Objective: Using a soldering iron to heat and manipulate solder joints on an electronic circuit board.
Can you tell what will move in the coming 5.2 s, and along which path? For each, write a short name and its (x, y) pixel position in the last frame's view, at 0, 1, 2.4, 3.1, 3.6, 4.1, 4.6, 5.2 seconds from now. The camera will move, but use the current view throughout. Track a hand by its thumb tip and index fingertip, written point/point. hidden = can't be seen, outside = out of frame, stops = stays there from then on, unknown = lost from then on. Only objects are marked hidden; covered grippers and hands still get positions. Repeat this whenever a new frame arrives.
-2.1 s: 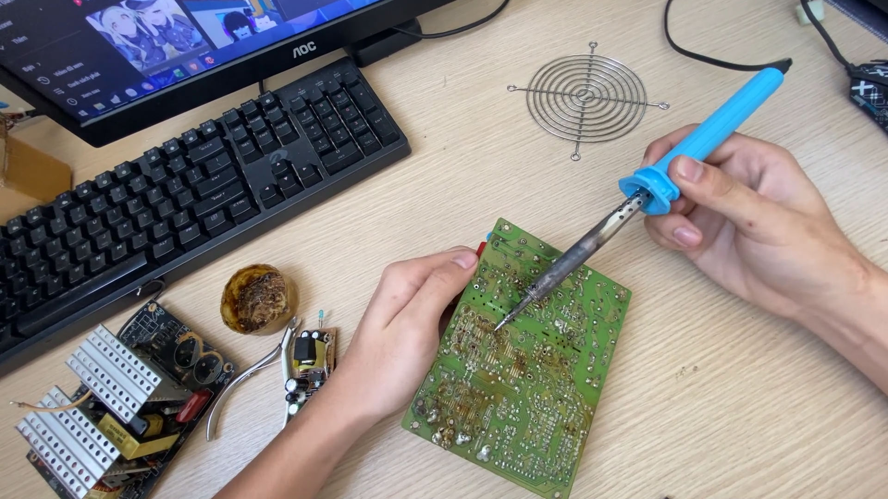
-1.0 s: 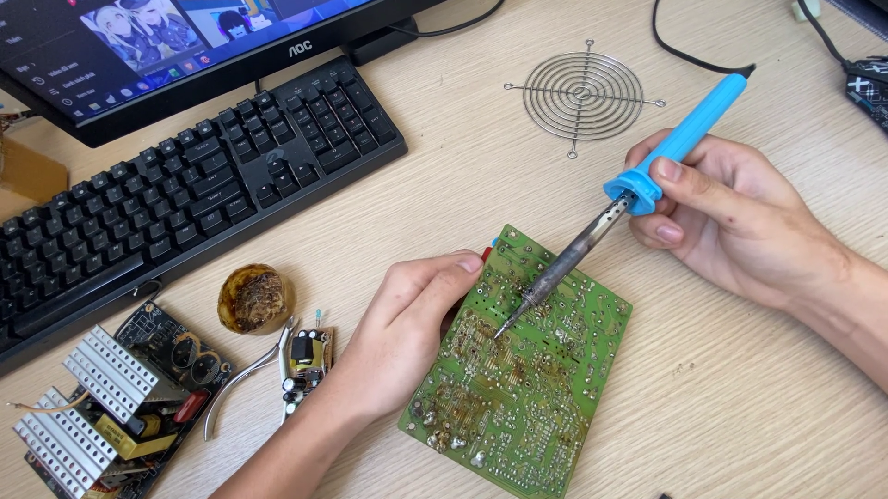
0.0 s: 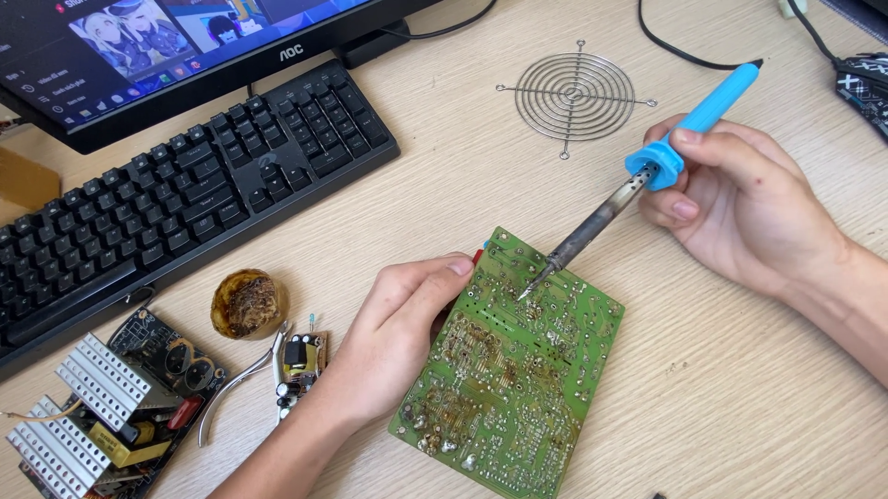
green circuit board: (509, 366) (510, 364) (507, 358) (504, 341) stops
left hand: (468, 264)/(481, 302) (460, 268)/(483, 274) (450, 264)/(462, 260) (438, 256)/(450, 252) (436, 257)/(450, 252) (439, 257)/(450, 251) (450, 259)/(457, 251) (449, 262)/(457, 251)
right hand: (674, 138)/(652, 154) (660, 147)/(640, 159) (659, 150)/(635, 152) (666, 143)/(648, 153) (661, 142)/(643, 153) stops

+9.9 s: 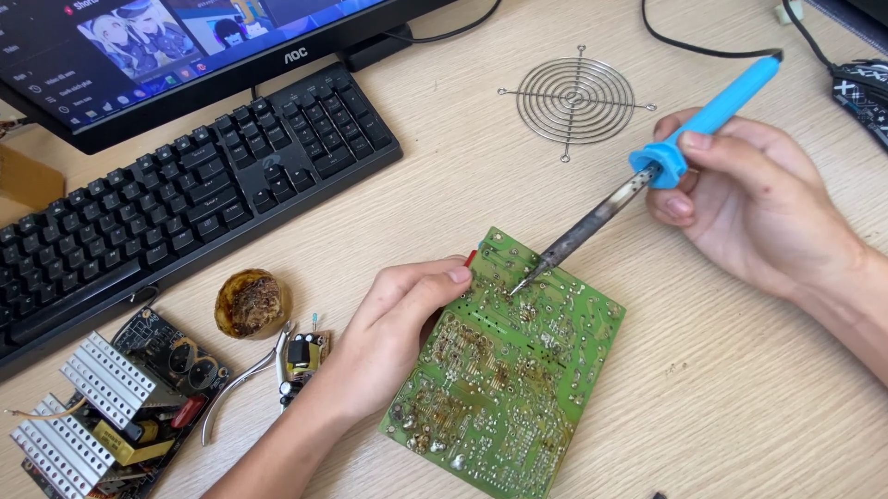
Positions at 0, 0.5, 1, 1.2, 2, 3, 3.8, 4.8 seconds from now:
blue soldering iron: (656, 166) (792, 173) (731, 202) (709, 212) (720, 195) (680, 189) stops
green circuit board: (506, 366) (501, 328) (485, 279) (486, 279) (504, 359) stops
left hand: (457, 279)/(470, 272) (434, 255)/(437, 233) (429, 238)/(433, 224) (433, 232)/(436, 219) (441, 285)/(453, 270) (445, 279)/(460, 268) stops
right hand: (682, 143)/(661, 148) (832, 146)/(801, 131) unknown

